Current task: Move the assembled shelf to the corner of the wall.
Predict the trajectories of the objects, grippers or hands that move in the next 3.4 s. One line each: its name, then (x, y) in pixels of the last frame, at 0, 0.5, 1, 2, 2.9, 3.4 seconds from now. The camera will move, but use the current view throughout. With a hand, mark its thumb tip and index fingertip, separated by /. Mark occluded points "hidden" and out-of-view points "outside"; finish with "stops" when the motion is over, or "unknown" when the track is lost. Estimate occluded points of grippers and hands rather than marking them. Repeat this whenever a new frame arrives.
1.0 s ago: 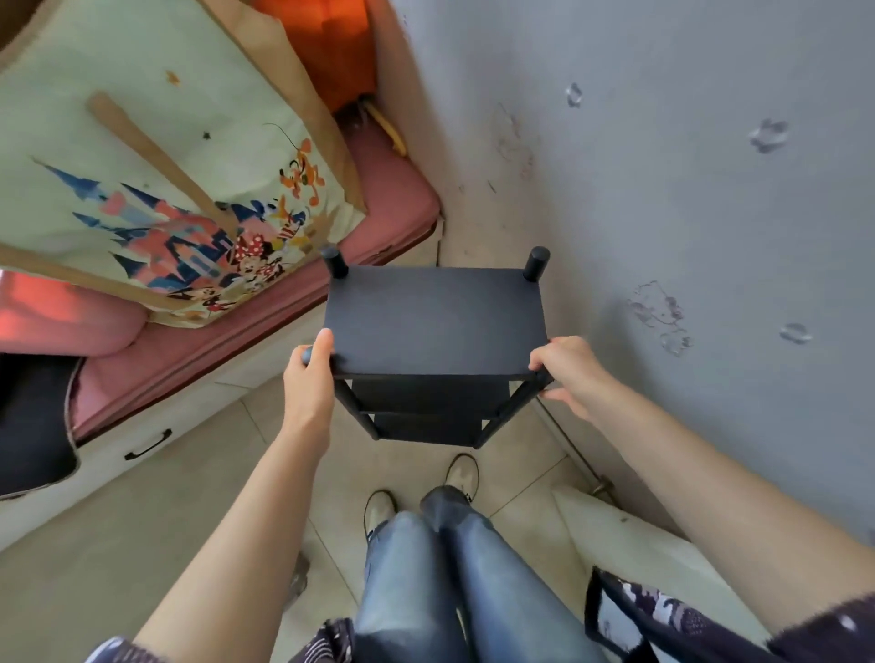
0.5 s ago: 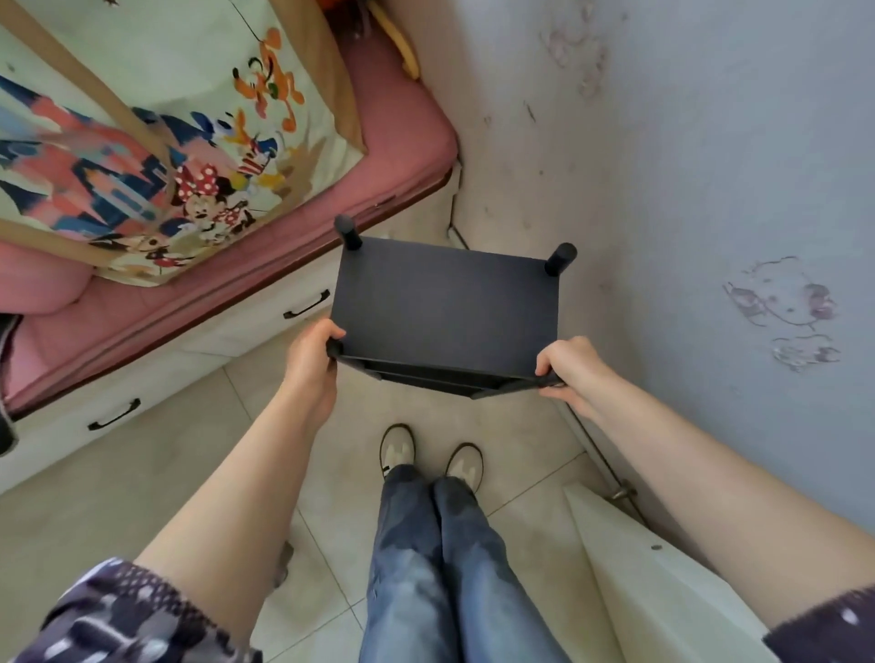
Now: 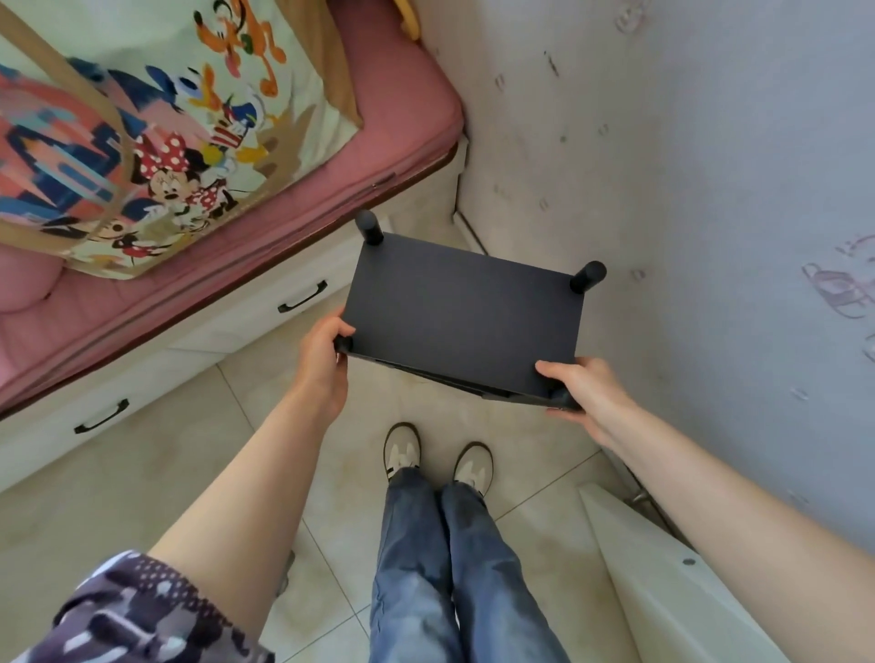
black tiered shelf: (462, 319) (458, 317) (472, 260) (502, 196) (486, 188) (487, 184)
left hand: (351, 337)/(362, 306) (355, 333)/(352, 299) (372, 249)/(378, 224) (418, 143)/(431, 123) (425, 157)/(407, 155) (452, 202)/(443, 188)
right hand: (536, 365)/(547, 361) (546, 310)/(558, 314) (559, 277)/(565, 281) (542, 280)/(569, 252) (529, 273)/(565, 235) (526, 268)/(556, 245)

